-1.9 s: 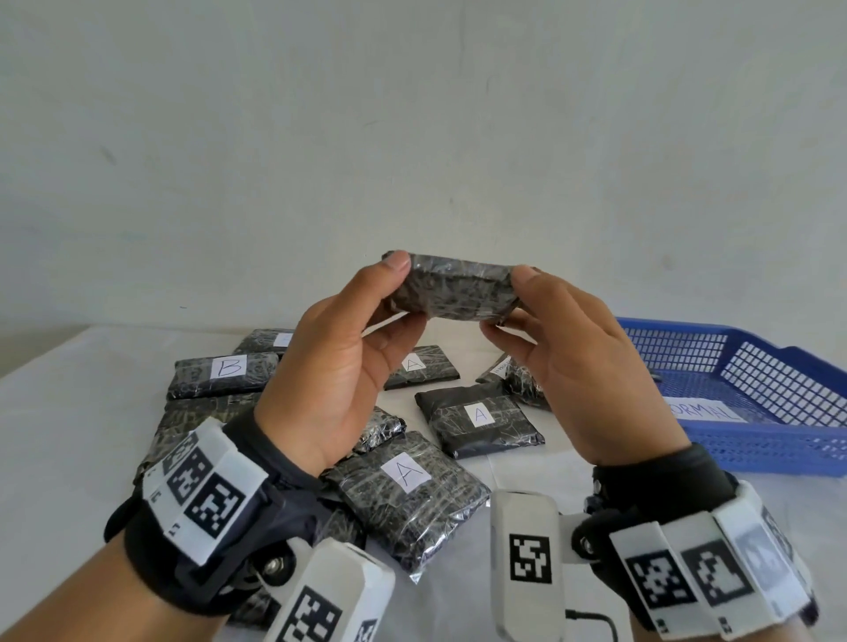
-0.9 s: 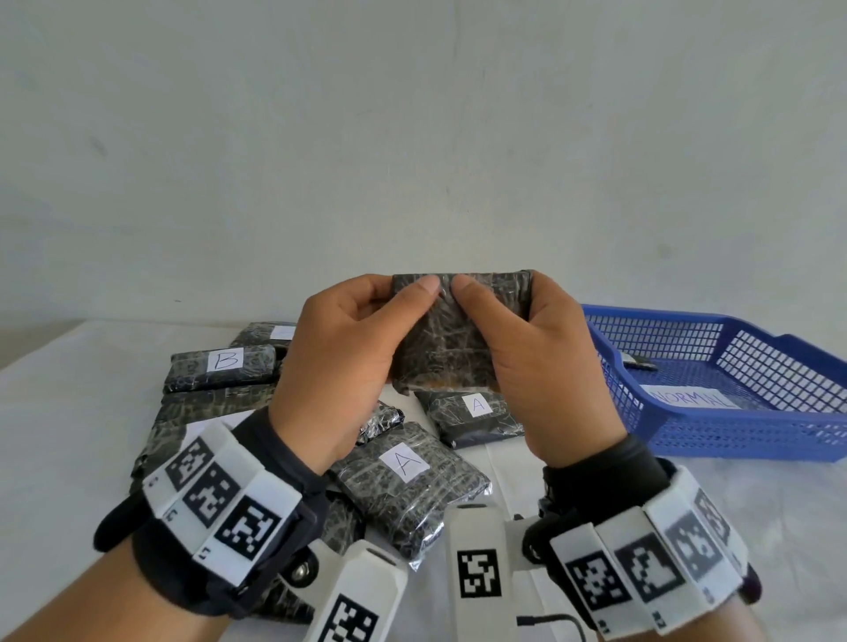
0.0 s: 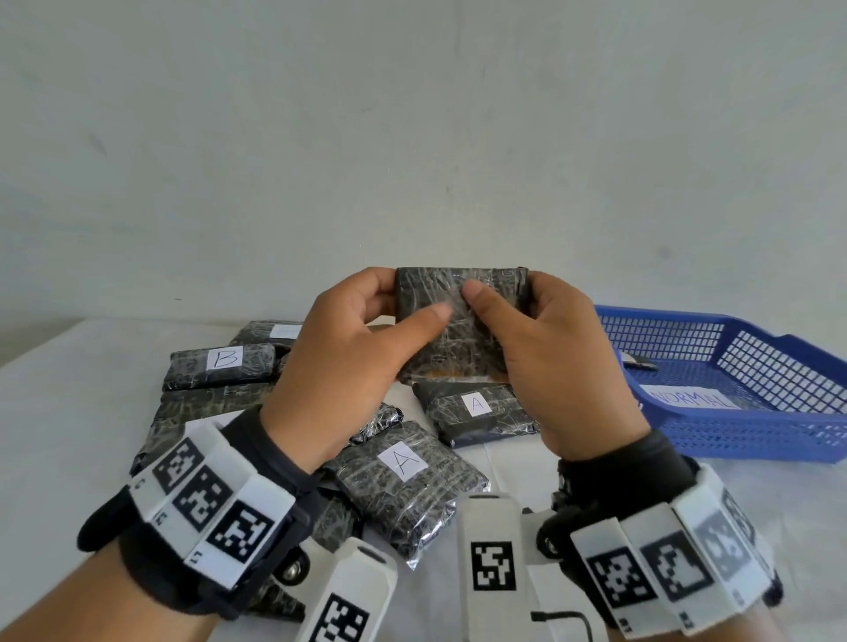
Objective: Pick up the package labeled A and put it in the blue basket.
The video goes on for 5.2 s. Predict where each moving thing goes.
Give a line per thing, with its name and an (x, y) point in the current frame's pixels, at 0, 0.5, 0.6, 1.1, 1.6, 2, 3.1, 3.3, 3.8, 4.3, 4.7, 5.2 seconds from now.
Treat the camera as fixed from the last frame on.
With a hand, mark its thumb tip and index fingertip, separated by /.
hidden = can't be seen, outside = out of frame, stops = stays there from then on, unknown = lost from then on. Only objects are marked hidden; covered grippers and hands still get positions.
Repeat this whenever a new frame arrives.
small flat black package labeled A: (462, 324) (455, 311) (464, 307) (452, 284) (447, 282) (447, 277) (462, 289) (455, 288) (444, 286) (455, 325) (506, 323) (636, 285)
left hand: (450, 306)/(440, 284) (421, 306)/(428, 277) (426, 308)/(430, 277) (429, 293)/(405, 220) (419, 290)/(392, 220) (418, 291)/(386, 217) (432, 278)/(436, 286) (440, 273)/(445, 282) (417, 265)/(431, 287) (416, 287)/(441, 323) (453, 288)/(475, 341) (558, 370)/(512, 358)
right hand: (468, 281)/(472, 306) (507, 280)/(473, 288) (521, 275)/(487, 264) (469, 269)/(514, 220) (485, 273)/(516, 223) (496, 301)/(503, 233) (483, 283)/(464, 276) (469, 282)/(448, 278) (502, 281)/(465, 291) (489, 300)/(470, 321) (467, 357)/(524, 319) (615, 282)/(610, 304)

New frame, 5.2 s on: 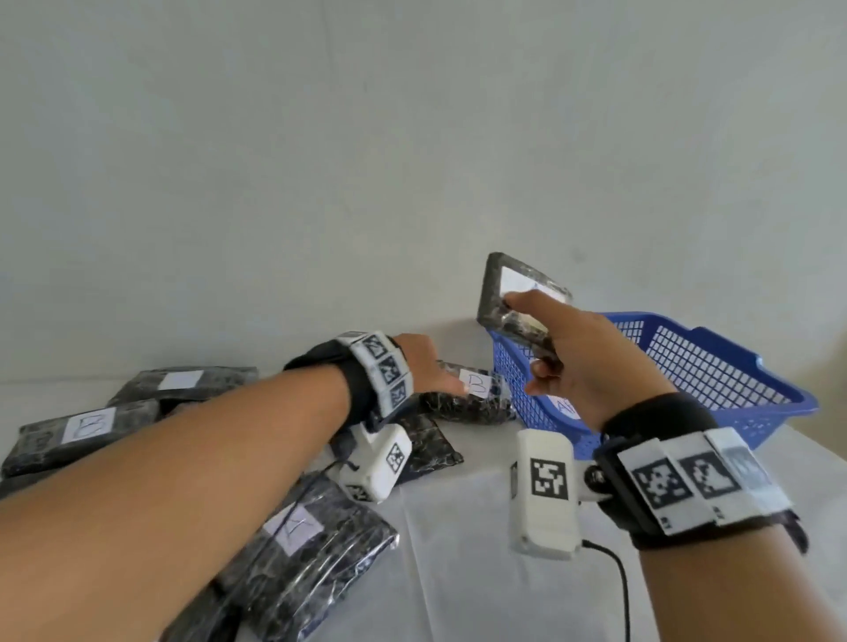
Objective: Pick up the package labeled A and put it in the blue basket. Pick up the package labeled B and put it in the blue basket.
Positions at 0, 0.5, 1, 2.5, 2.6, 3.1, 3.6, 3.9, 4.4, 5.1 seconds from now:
small flat black package labeled A: (524, 303) (509, 308) (434, 343) hidden (449, 396) stops
rounded black package labeled B: (467, 394) (463, 398) (395, 430) (413, 362) (423, 350) (409, 341) (399, 340) (392, 339) (386, 329) (395, 331)
left hand: (473, 393)/(430, 383) (480, 428)/(448, 398) (402, 466)/(404, 431) (392, 404)/(395, 347) (405, 400)/(409, 328) (362, 298)/(379, 288) (349, 283)/(378, 294) (341, 274)/(359, 286) (316, 261)/(345, 280) (336, 276)/(356, 276)
right hand: (505, 302)/(511, 322) (499, 305)/(510, 325) (434, 346)/(444, 337) (422, 333)/(427, 344) (443, 327)/(445, 317) (453, 269)/(441, 281) (409, 287)/(423, 294) (386, 282)/(429, 293) (440, 269)/(419, 283) (421, 284)/(433, 276)

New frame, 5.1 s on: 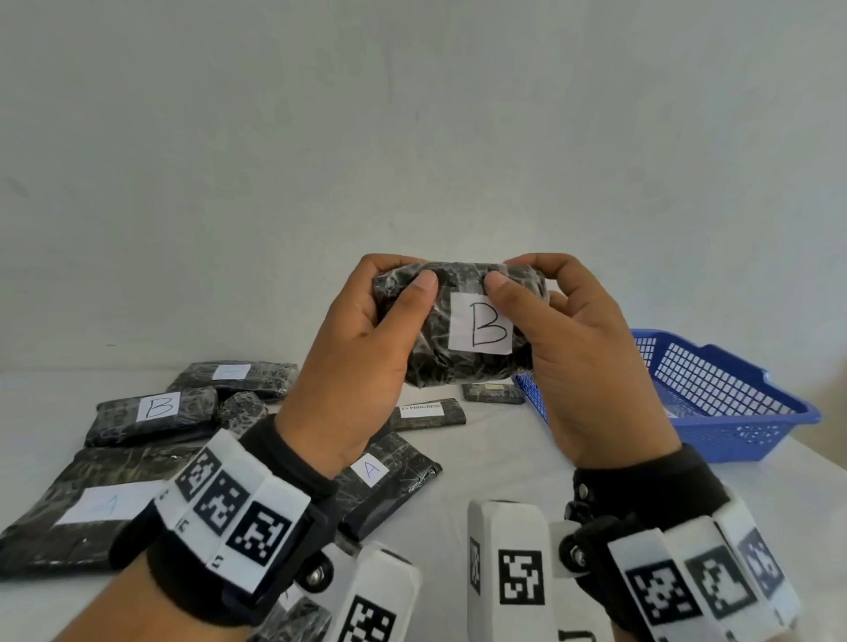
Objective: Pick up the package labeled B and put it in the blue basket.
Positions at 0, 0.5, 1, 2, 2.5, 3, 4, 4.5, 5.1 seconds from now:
rounded black package labeled B: (462, 322) (458, 320) (455, 309) (466, 306) (461, 297) (464, 300) (462, 293) (467, 298) (465, 313)
left hand: (438, 268)/(443, 272) (429, 285)/(434, 271) (414, 267)/(437, 261) (443, 279)/(443, 259) (428, 265)/(441, 259) (448, 292)/(443, 261) (412, 276)/(429, 263) (429, 258)/(429, 269) (448, 304)/(443, 288)
right hand: (493, 281)/(501, 276) (474, 289)/(499, 269) (522, 268)/(507, 254) (476, 285)/(501, 258) (534, 266)/(492, 264) (484, 286)/(492, 254) (516, 269)/(492, 263) (482, 297)/(493, 258) (482, 295)/(482, 275)

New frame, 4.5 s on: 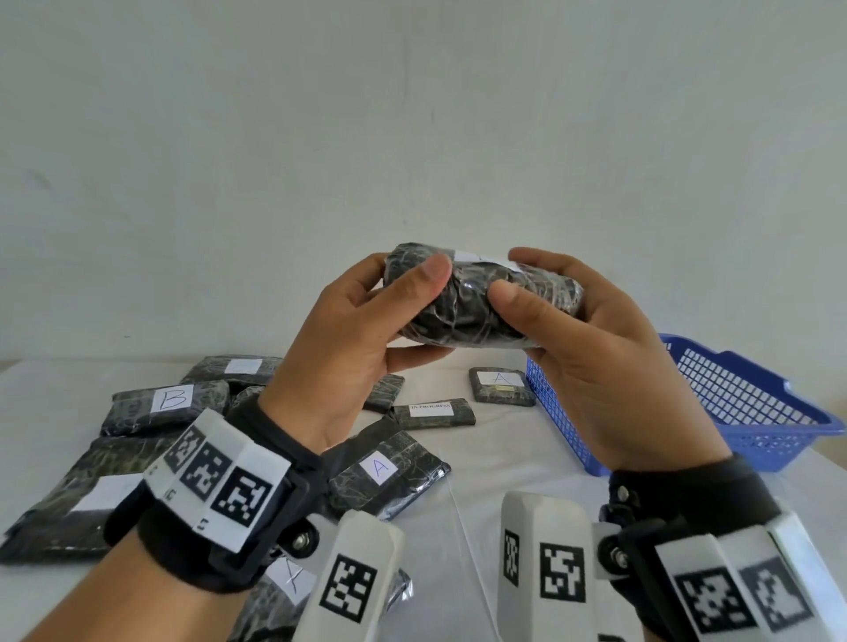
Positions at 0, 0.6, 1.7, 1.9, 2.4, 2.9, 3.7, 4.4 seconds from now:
rounded black package labeled B: (482, 297) (479, 312) (480, 306) (484, 304) (485, 313) (491, 305) (474, 317) (484, 315)
left hand: (444, 255)/(443, 267) (463, 303)/(457, 286) (430, 291)/(448, 301) (446, 298)/(456, 302) (468, 311)/(464, 302) (443, 284)/(464, 310) (453, 307)/(454, 287) (464, 319)/(466, 288)
right hand: (497, 296)/(508, 257) (497, 294)/(497, 274) (550, 298)/(507, 304) (550, 300)/(513, 318) (512, 300)/(501, 301) (553, 284)/(517, 283) (515, 297)/(503, 278) (514, 291)/(514, 278)

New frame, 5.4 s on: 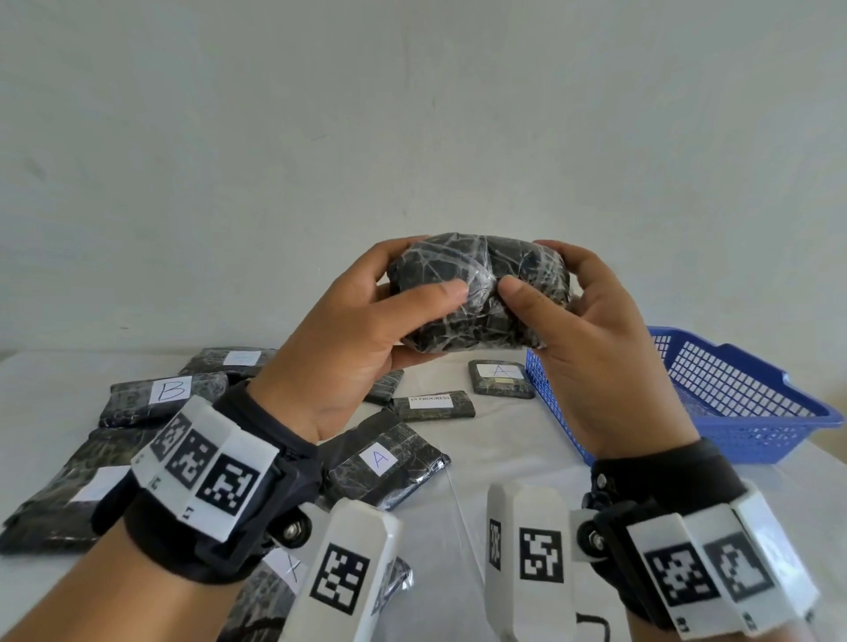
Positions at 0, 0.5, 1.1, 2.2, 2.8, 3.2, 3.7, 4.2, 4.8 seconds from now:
left hand: (464, 298)/(449, 251) (470, 301)/(456, 242) (453, 313)/(453, 263) (429, 278)/(457, 280) (430, 304)/(446, 303) (449, 298)/(457, 300) (437, 289)/(449, 298) (433, 277)/(451, 293) (452, 289)/(452, 309)
right hand: (506, 281)/(526, 250) (514, 289)/(533, 244) (520, 302)/(521, 256) (532, 269)/(510, 255) (527, 311)/(501, 284) (489, 304)/(496, 283) (525, 294)/(493, 286) (543, 300)/(502, 307) (462, 310)/(494, 298)

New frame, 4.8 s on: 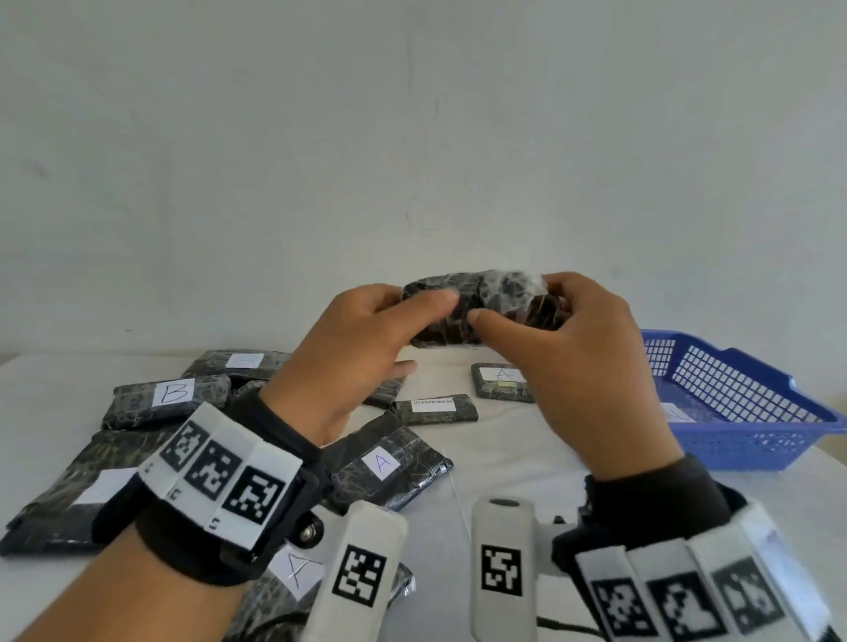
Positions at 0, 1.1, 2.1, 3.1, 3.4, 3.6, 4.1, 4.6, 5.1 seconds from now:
rounded black package labeled B: (482, 308) (481, 340) (473, 349) (474, 324) (480, 336) (476, 329) (473, 329) (467, 341) (450, 328)
left hand: (456, 293)/(456, 313) (463, 320)/(496, 338) (445, 292)/(444, 324) (455, 316)/(457, 325) (462, 332)/(460, 331) (468, 327)/(457, 332) (470, 341)/(455, 334) (483, 351)/(434, 312) (449, 382)/(418, 253)
right hand: (466, 314)/(498, 303) (508, 325)/(467, 332) (477, 358)/(473, 293) (509, 309)/(460, 306) (482, 315)/(455, 322) (480, 329)/(456, 328) (487, 340)/(454, 330) (513, 318)/(472, 335) (471, 346)/(476, 316)

